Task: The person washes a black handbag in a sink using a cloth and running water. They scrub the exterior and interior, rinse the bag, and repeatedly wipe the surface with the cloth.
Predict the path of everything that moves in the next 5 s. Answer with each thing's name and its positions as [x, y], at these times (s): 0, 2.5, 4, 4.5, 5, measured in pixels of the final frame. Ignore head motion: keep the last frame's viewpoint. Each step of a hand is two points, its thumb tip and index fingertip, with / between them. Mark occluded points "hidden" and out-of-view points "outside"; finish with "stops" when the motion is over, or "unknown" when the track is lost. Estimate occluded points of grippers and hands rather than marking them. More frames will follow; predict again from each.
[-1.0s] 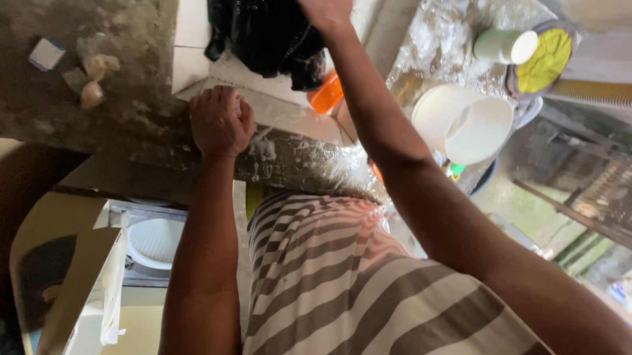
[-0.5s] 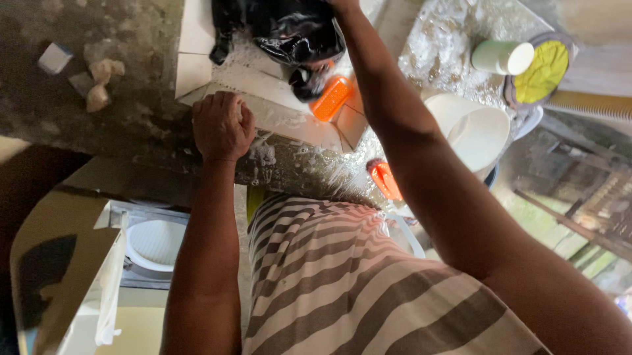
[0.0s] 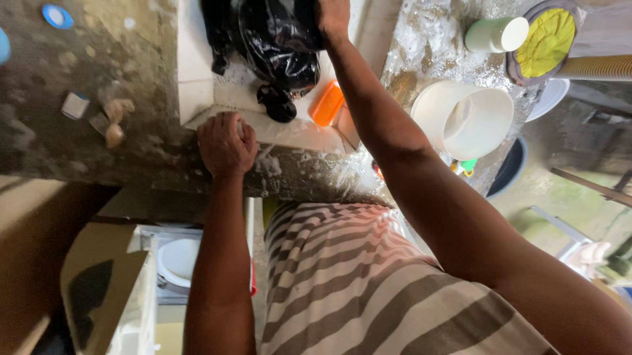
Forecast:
small blue and white box: [75, 106] [75, 106] [169, 103] [225, 144] [197, 117]
left hand: [242, 125]/[237, 122] [249, 115]/[244, 112] [172, 103]/[157, 82] [229, 130]/[230, 122] [191, 104]/[173, 96]

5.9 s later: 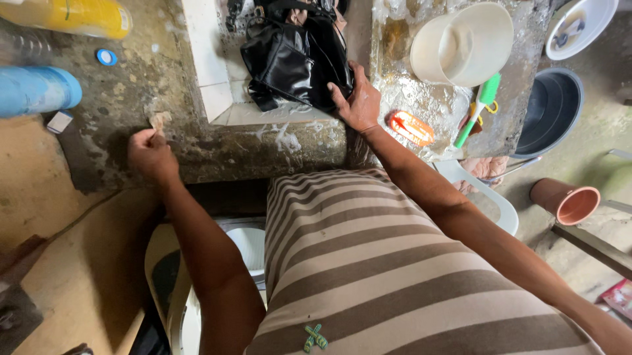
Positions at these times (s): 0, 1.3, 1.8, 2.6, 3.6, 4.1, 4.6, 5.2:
black handbag: [294, 59] [294, 62] [295, 62] [294, 65] [294, 70] stops
crumpled beige wrapper: [158, 124] [147, 114] [176, 74] [199, 72] [199, 91] [172, 93] [117, 104] [117, 104]
small clear plastic packet: hidden hidden hidden hidden hidden hidden [158, 142] [183, 111]
left hand: [159, 133]/[151, 130] [150, 127]/[134, 118] [177, 90]/[160, 77] [203, 82]/[203, 80] [189, 96]/[190, 100] [153, 104]/[159, 99] [155, 140]/[146, 143] [179, 114]/[175, 117]

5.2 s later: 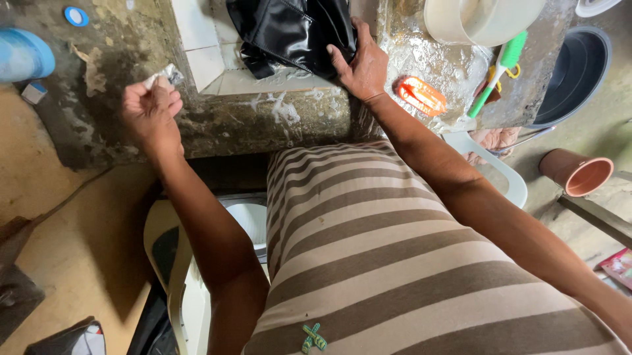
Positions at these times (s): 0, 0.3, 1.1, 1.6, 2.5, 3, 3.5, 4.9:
black handbag: [291, 34] [292, 26] [290, 9] [288, 7] [284, 9] [291, 15] outside outside
small clear plastic packet: [165, 77] [192, 48] [266, 60] [299, 100] [274, 45] [163, 41] hidden [120, 114]
left hand: [161, 81]/[157, 84] [194, 53]/[170, 44] [285, 68]/[275, 64] [306, 95]/[292, 104] [294, 56]/[297, 48] [174, 45]/[179, 42] [128, 87]/[107, 76] outside
right hand: [329, 46]/[354, 18] [329, 44]/[354, 16] [327, 43]/[351, 14] [325, 42]/[349, 14] [323, 42]/[348, 14] [327, 29]/[348, 6] outside outside

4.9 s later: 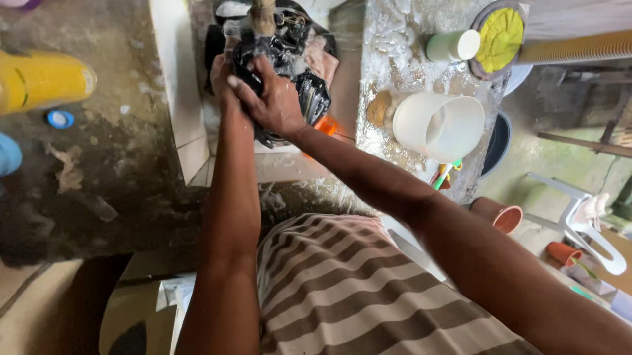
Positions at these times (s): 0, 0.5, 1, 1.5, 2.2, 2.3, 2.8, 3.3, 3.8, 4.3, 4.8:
black handbag: [288, 61] [276, 83] [261, 73] [281, 87] [255, 68] [247, 58] [271, 70] [258, 76] [293, 97] [279, 99] [279, 90]
left hand: [248, 52]/[240, 39] [247, 23]/outside [228, 7]/outside [251, 43]/[234, 24] [249, 77]/[219, 53] [256, 61]/[231, 36] [254, 31]/[245, 10] [288, 117]/[262, 96] [264, 78]/[230, 56] [248, 42]/[231, 38] [233, 35]/[241, 24]
right hand: [245, 62]/[263, 44] [270, 52]/[276, 45] [249, 29]/outside [272, 50]/[293, 11] [273, 36]/[289, 9] [249, 39]/[271, 3] [255, 17]/[272, 4] [313, 55]/[303, 65] [320, 59]/[330, 50] [269, 29]/[278, 37] [239, 57]/[258, 55]

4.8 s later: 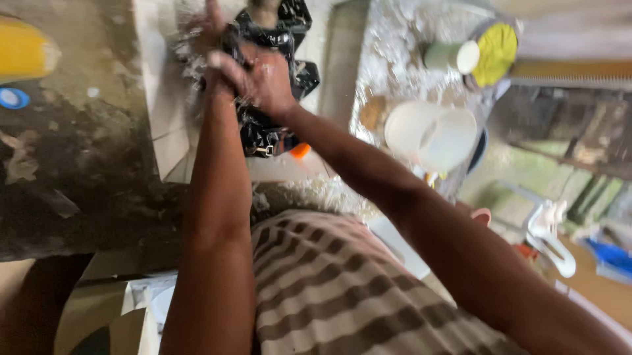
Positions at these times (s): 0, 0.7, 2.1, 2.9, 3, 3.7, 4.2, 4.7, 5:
black handbag: [269, 84] [257, 84] [260, 93] [258, 49] [264, 57] stops
left hand: [222, 18]/[232, 6] [239, 53]/[207, 26] [240, 36]/[223, 17] [246, 57]/[210, 30] [249, 93]/[215, 64] [264, 152]/[253, 154] [260, 133]/[248, 138] [255, 130]/[241, 137] [254, 130]/[242, 136]
right hand: [227, 44]/[248, 44] [232, 52]/[246, 19] [256, 38]/[270, 19] [334, 179]/[344, 175] [335, 178]/[344, 175] [329, 168]/[335, 165] [326, 169]/[331, 156] stops

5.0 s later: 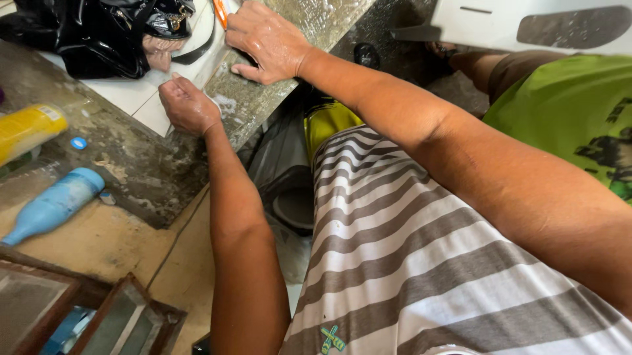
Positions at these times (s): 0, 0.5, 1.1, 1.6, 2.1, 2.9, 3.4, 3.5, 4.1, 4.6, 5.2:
left hand: [176, 75]/[182, 86] [158, 56]/[159, 65] [169, 51]/[170, 62] [180, 64]/[184, 77] [182, 61]/[183, 73] stops
right hand: [240, 73]/[238, 45] [226, 61]/[228, 32] [235, 63]/[242, 36] [243, 68]/[244, 41] [248, 72]/[251, 44] [250, 67]/[249, 38] [248, 66]/[249, 38] [247, 64]/[248, 36] [247, 64]/[249, 35] [248, 64]/[250, 36] [250, 58]/[250, 33]

